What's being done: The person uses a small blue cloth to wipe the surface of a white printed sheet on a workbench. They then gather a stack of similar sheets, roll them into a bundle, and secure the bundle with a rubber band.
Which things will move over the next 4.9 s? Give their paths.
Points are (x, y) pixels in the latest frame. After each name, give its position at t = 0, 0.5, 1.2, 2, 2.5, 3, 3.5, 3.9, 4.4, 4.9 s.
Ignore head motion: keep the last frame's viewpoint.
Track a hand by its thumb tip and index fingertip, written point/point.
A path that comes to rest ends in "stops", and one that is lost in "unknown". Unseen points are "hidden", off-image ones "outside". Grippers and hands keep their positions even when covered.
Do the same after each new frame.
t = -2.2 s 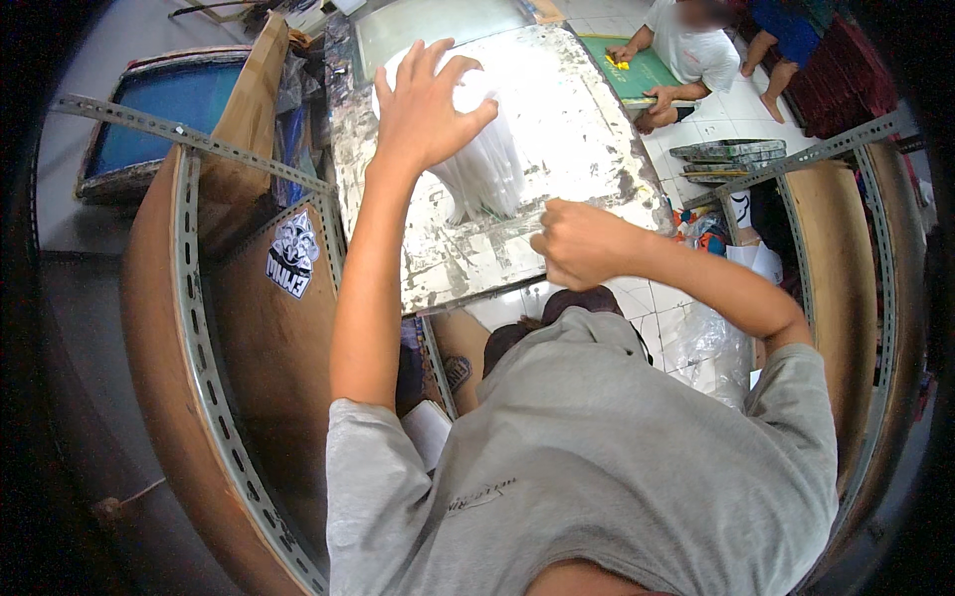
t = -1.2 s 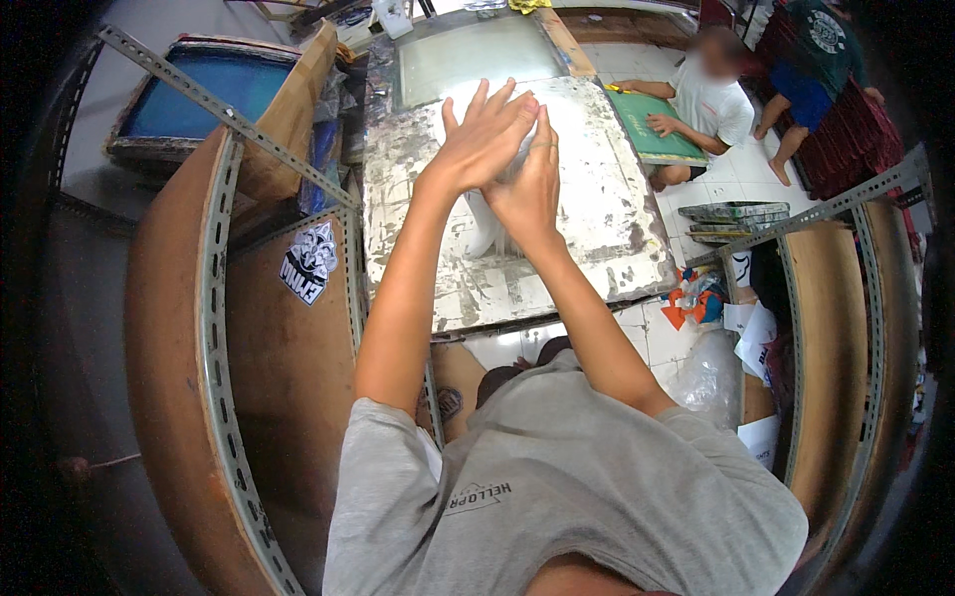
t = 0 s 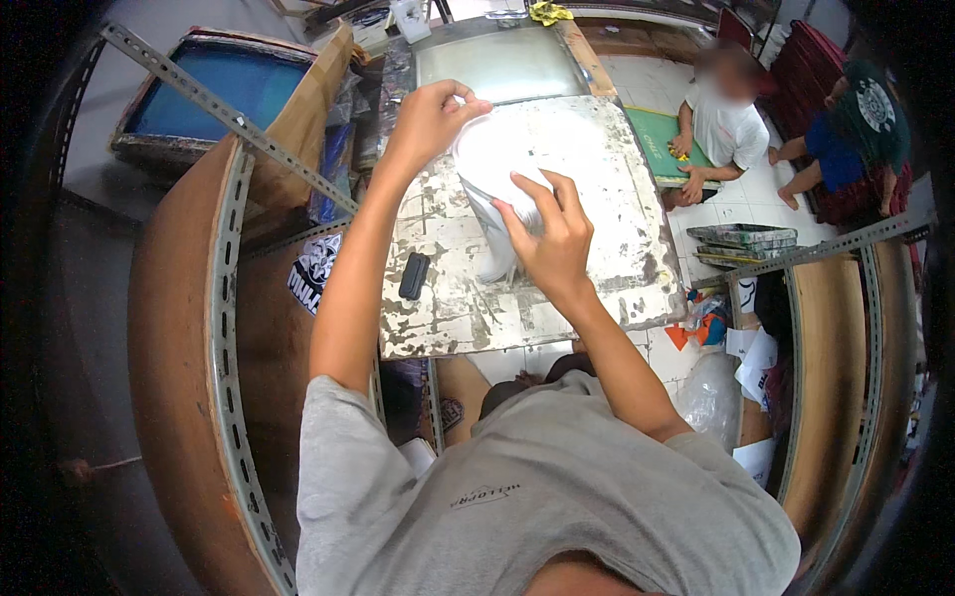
bundle of white printed sheets: (503, 194) (495, 183) (490, 197) (491, 224) (527, 203) (514, 198) (523, 197) (529, 197) (533, 198) (528, 191)
green rubber band: hidden hidden (486, 221) (490, 228) (519, 216) (546, 206) (553, 198) (554, 198) (529, 214) (554, 197)
left hand: (490, 110)/(468, 108) (523, 108)/(506, 104) (464, 149)/(473, 156) (558, 218)/(558, 209) (531, 228)/(536, 202) (503, 137)/(482, 112) (500, 136)/(484, 109) (498, 133)/(486, 110) (502, 135)/(491, 114) (507, 134)/(491, 113)
right hand: (503, 205)/(519, 177) (501, 206)/(515, 178) (506, 187)/(521, 164) (506, 181)/(538, 147) (581, 164)/(573, 160) (541, 218)/(529, 226) (540, 217)/(528, 223) (545, 229)/(535, 240) (543, 243)/(534, 253) (532, 223)/(524, 228)

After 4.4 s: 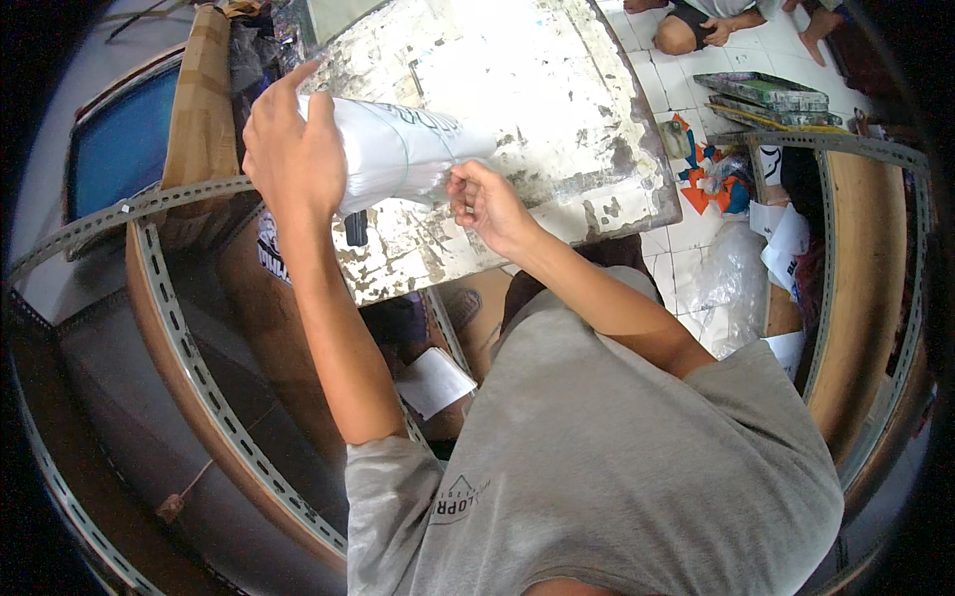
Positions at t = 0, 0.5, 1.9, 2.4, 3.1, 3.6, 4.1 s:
bundle of white printed sheets: (391, 149) (377, 147) (389, 156) (394, 148) (327, 172) (372, 162) (369, 155)
green rubber band: (407, 158) (399, 154) (410, 148) (406, 160) (391, 175) (377, 188) (393, 191)
left hand: (318, 96)/(308, 67) (325, 89)/(311, 64) (324, 101)/(313, 72) (324, 124)/(315, 85) (282, 184)/(304, 174) (387, 159)/(406, 157) (408, 167)/(422, 164)
right hand: (456, 169)/(449, 182) (405, 177)/(408, 175) (413, 123)/(431, 124) (396, 111)/(400, 106) (289, 127)/(277, 72) (308, 175)/(271, 116) (301, 185)/(270, 121)

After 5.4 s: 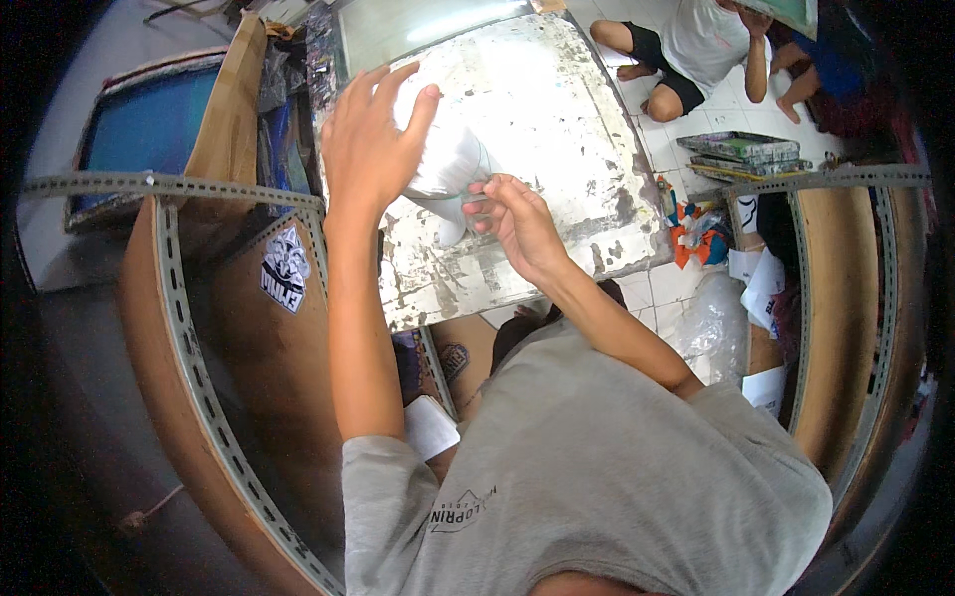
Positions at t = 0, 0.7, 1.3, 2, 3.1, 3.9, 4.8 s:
bundle of white printed sheets: (440, 156) (461, 169) (456, 173) (426, 168) stops
green rubber band: (480, 173) (471, 181) (469, 183) (486, 207) (464, 196) (474, 191) (463, 195)
left hand: (434, 93)/(409, 69) (415, 117)/(407, 97) (413, 128)/(406, 102) (492, 228)/(483, 235) (515, 184)/(527, 175) (519, 169)/(527, 162) (461, 202)/(472, 205)
right hand: (489, 182)/(480, 182) (497, 192)/(493, 200) (443, 139)/(460, 161) (480, 160)/(488, 164) (510, 134)/(506, 143) (522, 145)/(525, 137) (510, 77)/(524, 50)

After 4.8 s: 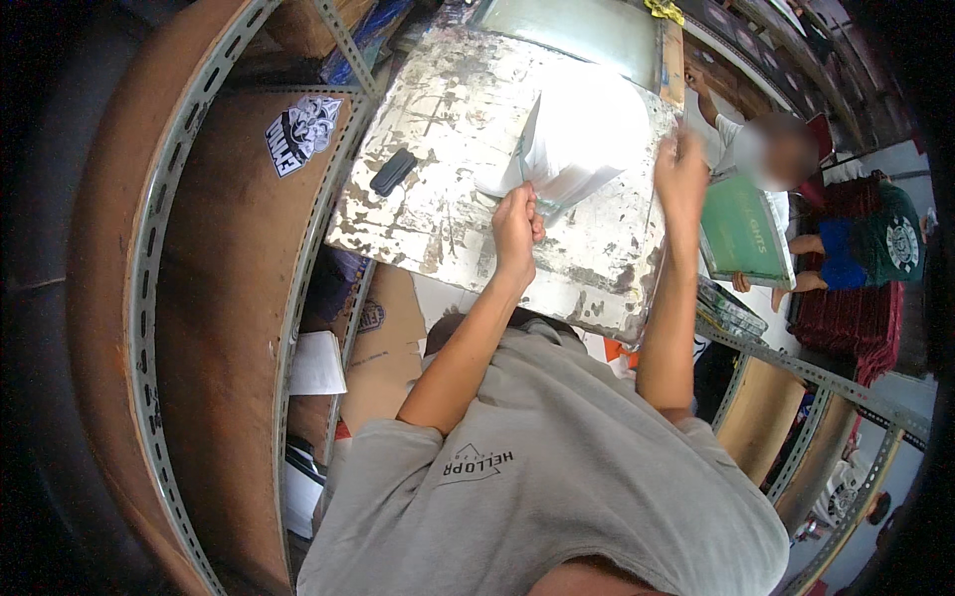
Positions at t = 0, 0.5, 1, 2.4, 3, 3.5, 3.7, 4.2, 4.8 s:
bundle of white printed sheets: (567, 143) (556, 157) (556, 155) (580, 137) (525, 139) (487, 199) (489, 220) (468, 220) (475, 218)
green rubber band: (530, 182) (514, 163) (515, 166) hidden hidden (495, 177) (499, 191) (467, 193) (456, 194)
left hand: (525, 186)/(530, 194) (507, 131)/(505, 144) (508, 141)/(501, 152) (525, 158)/(457, 101) (558, 189)/(498, 162) (442, 186)/(461, 172) (428, 210)/(463, 182) (412, 196)/(470, 165) (410, 172)/(461, 149)
right hand: (641, 131)/(660, 122) (544, 125)/(557, 81) (542, 120)/(551, 76) (669, 162)/(679, 143) (581, 166)/(547, 109) (512, 140)/(505, 158) (538, 185)/(526, 173) (527, 222)/(526, 204) (542, 203)/(544, 189)

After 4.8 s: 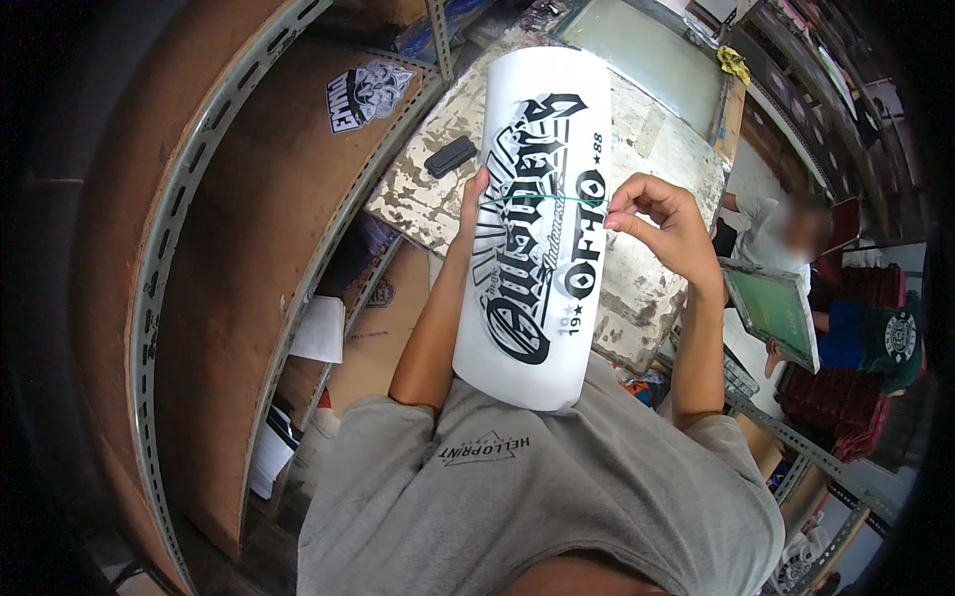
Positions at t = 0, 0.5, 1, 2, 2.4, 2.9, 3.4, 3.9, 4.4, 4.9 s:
bundle of white printed sheets: (534, 223) (544, 226) (552, 228) (578, 238) (583, 238) (600, 237) stops
green rubber band: (543, 198) (558, 206) (577, 204) (604, 211) (589, 230) (598, 230) (598, 230) (598, 230) (598, 230) (590, 232)
left hand: (480, 162)/(534, 153) (489, 166)/(544, 161) (504, 168)/(553, 164) (537, 181)/(570, 190) (556, 201)/(564, 209) (568, 272)/(556, 263) (487, 540)/(531, 514) (310, 569)/outside (536, 229)/(542, 236) (544, 226)/(558, 236)
right hand: (606, 227)/(611, 214) (615, 251)/(621, 243) (629, 218)/(633, 208) (642, 233)/(639, 223) (614, 236)/(601, 224) (654, 247)/(669, 232) (563, 394)/(577, 381) (509, 418)/(513, 403) (676, 257)/(667, 244) (619, 202)/(605, 217)

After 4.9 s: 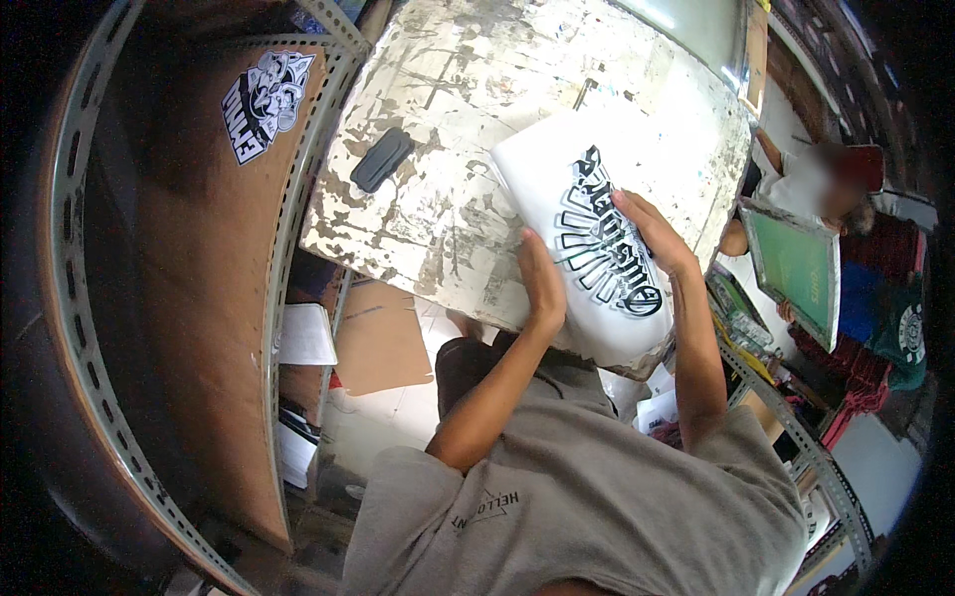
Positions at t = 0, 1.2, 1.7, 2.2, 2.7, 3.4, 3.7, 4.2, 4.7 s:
bundle of white printed sheets: (586, 243) (601, 174) (582, 182) (601, 211) (608, 204) (597, 191) (597, 191) (568, 223) (560, 275)
green rubber band: (582, 246) (583, 250) (575, 253) (601, 273) (606, 256) (576, 244) (576, 244) (567, 226) (558, 280)
left hand: (521, 229)/(543, 225) (497, 181)/(530, 123) (491, 178)/(495, 136) (634, 278)/(540, 141) (629, 279)/(552, 159) outside (460, 196)/(461, 143) (488, 188)/(521, 187) (482, 243)/(544, 226)
right hand: (621, 190)/(603, 198) (690, 203)/(651, 153) (675, 262)/(720, 202) (680, 293)/(730, 268) (709, 297)/(732, 277) (730, 241)/(707, 191) (689, 201)/(654, 148) (644, 183)/(582, 176) (640, 225)/(579, 217)

